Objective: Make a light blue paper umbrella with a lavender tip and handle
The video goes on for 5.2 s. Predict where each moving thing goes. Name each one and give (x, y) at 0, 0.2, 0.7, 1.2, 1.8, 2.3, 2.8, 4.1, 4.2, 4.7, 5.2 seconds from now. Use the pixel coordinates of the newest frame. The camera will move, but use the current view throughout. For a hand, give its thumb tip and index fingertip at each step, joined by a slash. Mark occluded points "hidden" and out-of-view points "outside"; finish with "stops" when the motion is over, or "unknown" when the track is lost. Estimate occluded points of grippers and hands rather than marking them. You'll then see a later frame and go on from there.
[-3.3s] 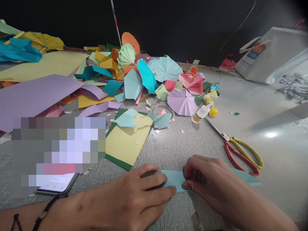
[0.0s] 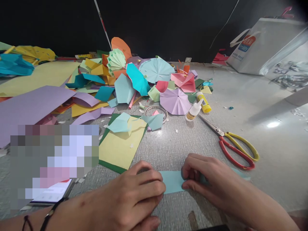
light blue folded paper strip: (179, 180) (179, 180) (180, 179) (180, 177) (184, 177) (185, 177) (183, 178) (184, 180) (185, 179) (185, 179) (193, 175)
left hand: (163, 215)/(161, 216) (162, 212)/(159, 215) outside/(181, 198) outside/(183, 200) outside/(190, 195) outside/(193, 190) (193, 230)/(181, 211) outside/(192, 194) outside/(194, 195) outside/(193, 192) outside/(194, 206)
right hand: (186, 184)/(188, 183) (185, 183)/(188, 184) (186, 181)/(192, 183) (187, 181)/(195, 183) (196, 179)/(199, 180) (198, 178)/(203, 180) (195, 181)/(199, 184) (197, 179)/(204, 180) (199, 178)/(205, 179) (200, 178)/(205, 179) (207, 176)/(212, 180)

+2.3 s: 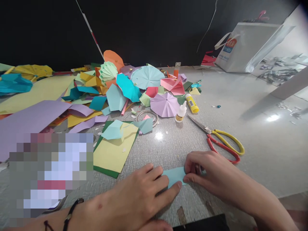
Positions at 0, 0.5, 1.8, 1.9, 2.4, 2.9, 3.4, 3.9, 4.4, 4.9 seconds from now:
light blue folded paper strip: (175, 175) (173, 177) (174, 178) (175, 177) (175, 177) (182, 173) (182, 173) (182, 172) (175, 174) (197, 169)
left hand: outside/(181, 187) (180, 224)/(170, 208) outside/(181, 191) outside/(183, 191) outside/(182, 189) outside/(182, 202) outside/(196, 184) outside/(197, 181) outside/(197, 187) (189, 211)/(202, 186)
right hand: (187, 175)/(191, 177) (185, 178)/(187, 180) (187, 177)/(192, 177) (188, 175)/(193, 175) (189, 175)/(193, 175) (195, 173)/(199, 176) (200, 173)/(203, 173) (204, 171)/(207, 174) (203, 171)/(206, 176) (201, 173)/(202, 174)

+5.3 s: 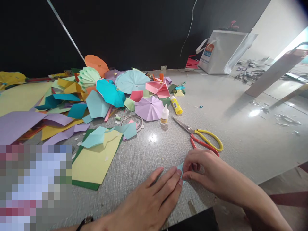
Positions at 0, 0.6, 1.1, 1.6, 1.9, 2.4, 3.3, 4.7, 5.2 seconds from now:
light blue folded paper strip: (180, 168) (181, 169) (182, 169) (182, 168) (182, 168) (182, 168) (184, 170) (166, 192) (155, 200)
left hand: (173, 216)/(186, 184) (172, 217)/(185, 185) (170, 214)/(186, 184) (163, 209)/(184, 185) (169, 213)/(183, 184) (161, 212)/(184, 185) (167, 213)/(187, 182) outside/(164, 207) unknown
right hand: (184, 173)/(185, 174) (186, 172)/(190, 177) (187, 172)/(191, 175) (188, 171)/(191, 174) (185, 170)/(191, 171) (185, 171)/(191, 173) (190, 167)/(196, 169) (199, 190)/(191, 169) (200, 190)/(192, 169)

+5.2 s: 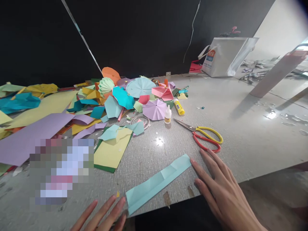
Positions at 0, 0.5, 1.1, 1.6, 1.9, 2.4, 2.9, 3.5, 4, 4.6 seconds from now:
light blue folded paper strip: (159, 182) (165, 168) (168, 151) (159, 147) (159, 147) (159, 147) (159, 147) (168, 154) (160, 152) (160, 152)
right hand: (198, 178)/(191, 160) (190, 178)/(181, 165) (181, 160)/(178, 164) (153, 170)/(143, 169) (163, 161)/(155, 152) (169, 172)/(160, 150) (174, 175)/(166, 164) (176, 172)/(170, 170) (146, 188)/(135, 191) (150, 189)/(138, 197)

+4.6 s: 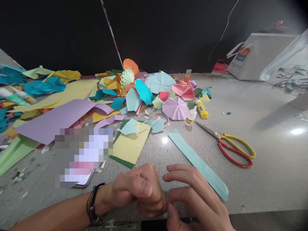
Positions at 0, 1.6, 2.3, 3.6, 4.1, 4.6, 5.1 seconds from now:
left hand: (154, 191)/(135, 194) (169, 213)/(139, 196) (176, 204)/(173, 184) (177, 194)/(174, 191) (170, 199)/(169, 197) (171, 201)/(170, 195) (171, 202)/(170, 198)
right hand: (179, 199)/(169, 207) (181, 191)/(175, 196) (182, 186)/(188, 193) (195, 194)/(190, 193) (185, 188)/(181, 189) (185, 189)/(185, 189) (184, 188)/(188, 188)

